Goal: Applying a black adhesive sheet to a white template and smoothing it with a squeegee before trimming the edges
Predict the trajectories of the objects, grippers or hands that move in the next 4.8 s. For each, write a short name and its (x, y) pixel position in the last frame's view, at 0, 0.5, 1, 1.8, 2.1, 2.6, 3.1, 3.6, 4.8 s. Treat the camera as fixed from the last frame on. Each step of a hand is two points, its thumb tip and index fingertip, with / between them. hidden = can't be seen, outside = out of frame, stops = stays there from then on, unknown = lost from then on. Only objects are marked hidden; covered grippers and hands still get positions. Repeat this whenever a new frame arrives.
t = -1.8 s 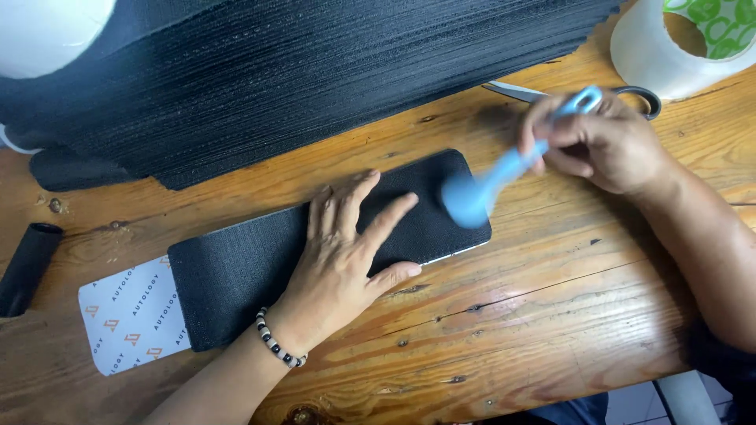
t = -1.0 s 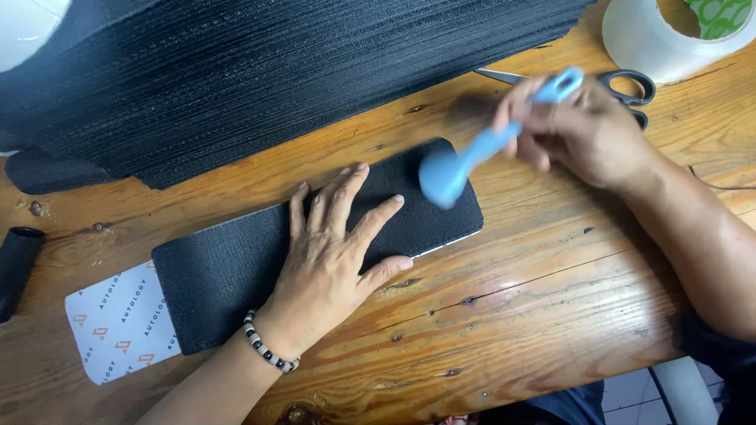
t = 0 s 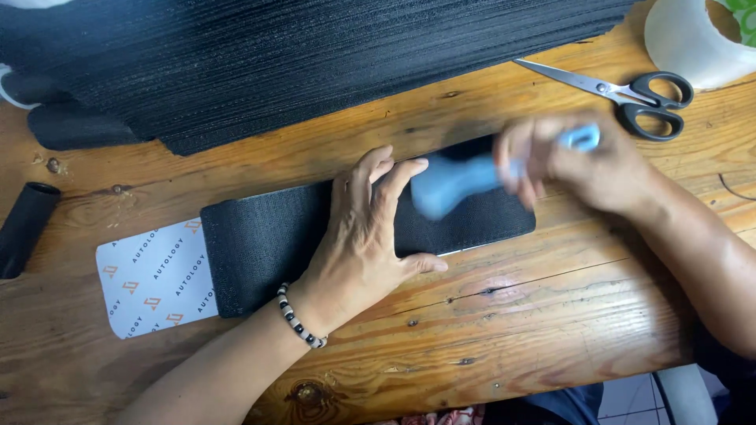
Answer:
light blue brush: (496, 170) (467, 220) (471, 180) (503, 211) (490, 212) (468, 149) stops
black fabric sheet: (369, 224) (371, 222) (382, 225) (402, 203) (404, 202) (407, 210) (383, 210) (358, 211) (365, 215)
white printed template card: (157, 279) (157, 279) (157, 279) (157, 279) (157, 279) (157, 279) (157, 279) (157, 279) (123, 281)
left hand: (443, 278)/(419, 165) (450, 276)/(425, 165) (459, 274)/(430, 155) (391, 262)/(393, 198) (393, 264)/(395, 197) (395, 266)/(394, 198) (245, 273)/(272, 203) (157, 305)/(145, 222) (345, 247)/(337, 189)
right hand: (525, 160)/(523, 178) (479, 209)/(474, 233) (478, 160)/(470, 179) (514, 188)/(512, 211) (498, 193)/(496, 213) (490, 130)/(485, 140) (489, 129)/(483, 145) (492, 131)/(483, 148) (497, 129)/(490, 147)

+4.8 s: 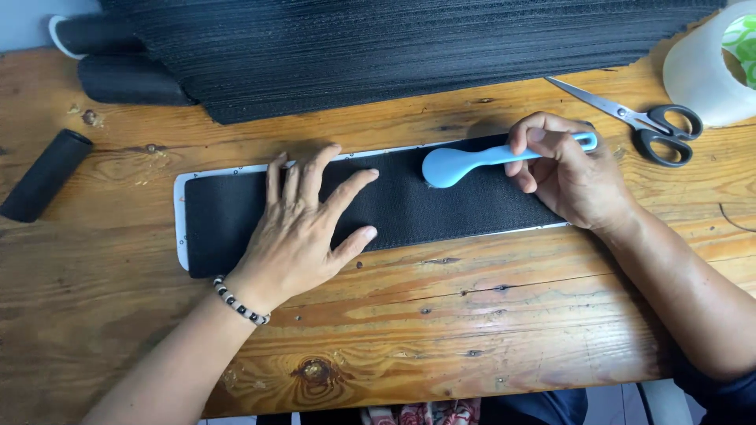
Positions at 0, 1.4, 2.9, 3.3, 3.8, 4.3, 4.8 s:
light blue brush: (502, 155) (522, 131) (484, 156) (480, 185) (503, 137) (484, 158) (440, 201)
black fabric sheet: (395, 201) (405, 202) (440, 198) (469, 201) (477, 188) (469, 189) (476, 185)
white printed template card: (181, 221) (201, 225) (220, 226) (246, 232) (261, 189) (256, 196) (260, 199)
left hand: (372, 229)/(372, 172) (400, 249)/(394, 170) (414, 255)/(392, 157) (444, 256)/(421, 156) (380, 252)/(359, 167) (379, 254)/(361, 172) (382, 256)/(363, 173)
right hand: (528, 135)/(518, 152) (553, 118)/(539, 132) (507, 151)/(493, 154) (495, 165)/(485, 184) (524, 113)/(512, 131) (504, 146)/(492, 152) (449, 183)/(443, 195)

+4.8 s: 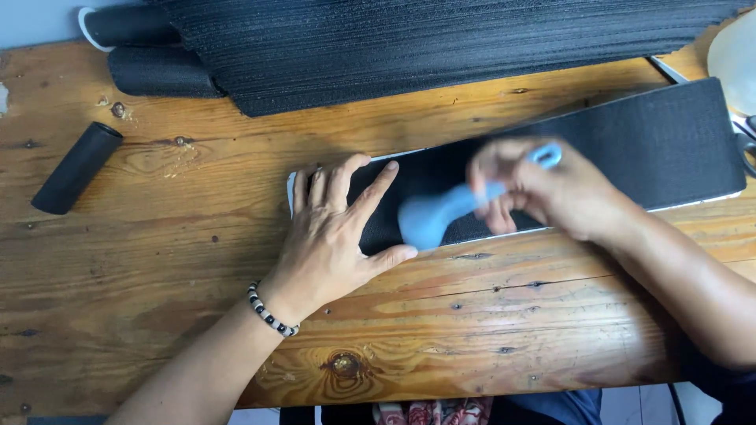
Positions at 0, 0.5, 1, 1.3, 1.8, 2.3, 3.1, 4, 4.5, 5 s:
light blue brush: (475, 196) (475, 121) (457, 205) (446, 184) (451, 158) (451, 167) (380, 216) (372, 218) (492, 129) (476, 174)
black fabric sheet: (514, 179) (517, 175) (515, 174) (516, 176) (518, 172) (515, 176) (476, 174) (463, 177) (457, 191) (465, 202)
white printed template card: (291, 191) (291, 191) (291, 191) (291, 191) (293, 185) (295, 216) (661, 155) (657, 161) (672, 163) (707, 173)
left hand: (413, 251)/(396, 166) (422, 259)/(377, 149) (421, 269)/(379, 147) (421, 265)/(377, 146) (351, 254)/(346, 165) (340, 239)/(335, 169) (327, 250)/(320, 165) (339, 276)/(316, 178) (333, 274)/(317, 179) (450, 221)/(413, 137)
right hand: (486, 177)/(478, 189) (499, 99)/(481, 121) (461, 184)/(459, 204) (457, 164)/(448, 184) (470, 137)/(461, 156) (470, 158)/(466, 169) (387, 199)/(385, 219) (382, 207)/(372, 220) (502, 115)/(488, 133) (491, 156)/(468, 176)

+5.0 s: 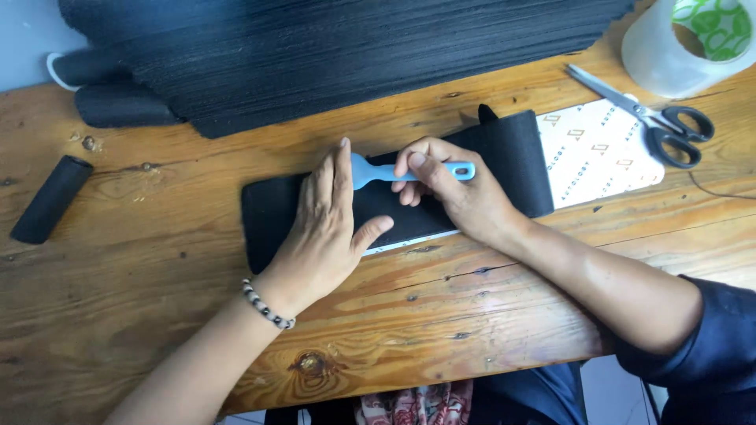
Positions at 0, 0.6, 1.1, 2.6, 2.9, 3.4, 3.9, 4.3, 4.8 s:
light blue brush: (404, 174) (512, 85) (541, 84) (433, 109) (462, 112) (475, 108) (465, 112) (462, 102) (527, 133)
black fabric sheet: (402, 201) (389, 199) (400, 200) (317, 201) (348, 202) (348, 199) (355, 199) (383, 197) (382, 193)
white printed template card: (597, 151) (551, 175) (405, 146) stops
left hand: (390, 219)/(346, 146) (379, 229)/(384, 171) (353, 234)/(367, 176) (278, 232)/(312, 170) (277, 229)/(310, 174) (278, 232)/(305, 174) (419, 224)/(385, 180) (434, 235)/(450, 178) (437, 231)/(447, 172)
right hand: (413, 155)/(399, 176) (536, 114)/(492, 86) (558, 134)/(519, 98) (436, 170)/(413, 161) (464, 165)/(447, 158) (492, 160)/(473, 142) (479, 156)/(464, 142) (483, 156)/(460, 134) (556, 115)/(508, 127)

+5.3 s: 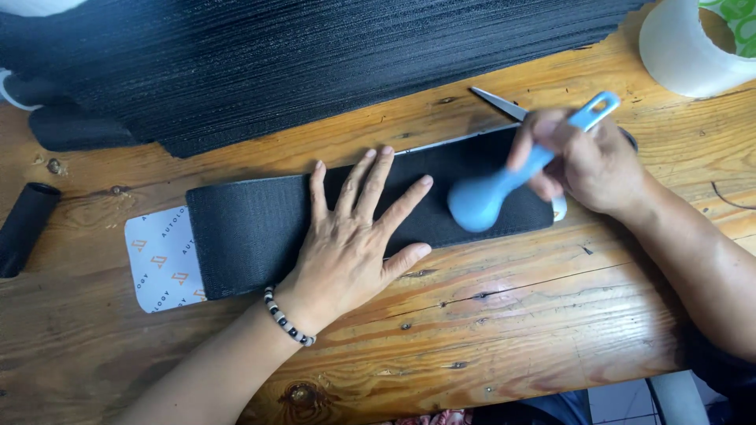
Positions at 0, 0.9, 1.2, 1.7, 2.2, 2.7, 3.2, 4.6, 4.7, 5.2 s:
light blue brush: (528, 165) (537, 161) (561, 124) (541, 179) (545, 125) (560, 152) (565, 100) (503, 192) (500, 172) (575, 82)
black fabric sheet: (371, 208) (332, 213) (331, 214) (328, 213) (328, 214) (330, 212) (330, 213) (344, 214) (344, 214) (352, 214)
white printed template card: (163, 260) (130, 267) (147, 271) stops
left hand: (427, 249)/(431, 180) (395, 248)/(382, 185) (395, 242)/(381, 184) (395, 242)/(382, 181) (397, 242)/(382, 182) (398, 243)/(384, 182) (397, 242)/(384, 181) (402, 245)/(405, 181) stops
right hand: (537, 131)/(515, 168) (545, 125)/(524, 161) (585, 82)/(552, 122) (540, 152)/(528, 186) (569, 83)/(534, 120) (569, 120)/(549, 154) (594, 61)/(556, 91) (504, 170)/(481, 198) (511, 153)/(482, 180) (596, 58)/(556, 81)

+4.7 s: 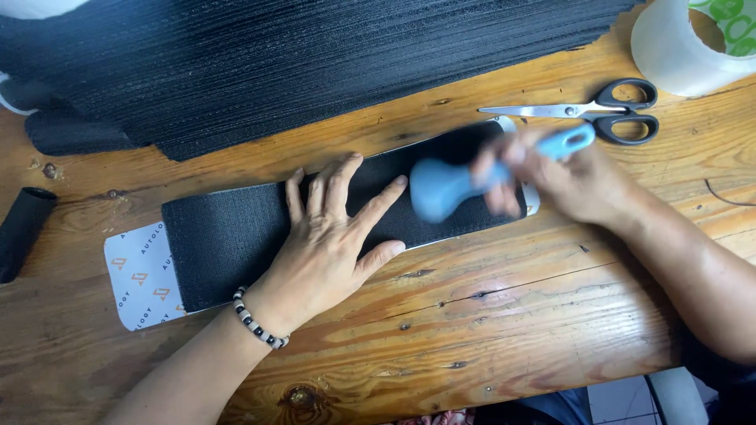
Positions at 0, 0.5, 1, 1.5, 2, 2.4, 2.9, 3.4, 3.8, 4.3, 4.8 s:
light blue brush: (496, 171) (568, 82) (556, 136) (502, 163) (523, 122) (530, 114) (566, 106) (560, 130) (562, 132) (588, 109) (508, 165)
right hand: (507, 152)/(478, 180) (588, 58)/(549, 82) (577, 106)/(541, 143) (505, 150)/(485, 182) (532, 133)/(504, 142) (537, 123)/(507, 134) (591, 84)/(555, 114) (569, 112)/(538, 152) (574, 107)/(545, 147) (598, 70)/(565, 119) (507, 170)/(484, 176)

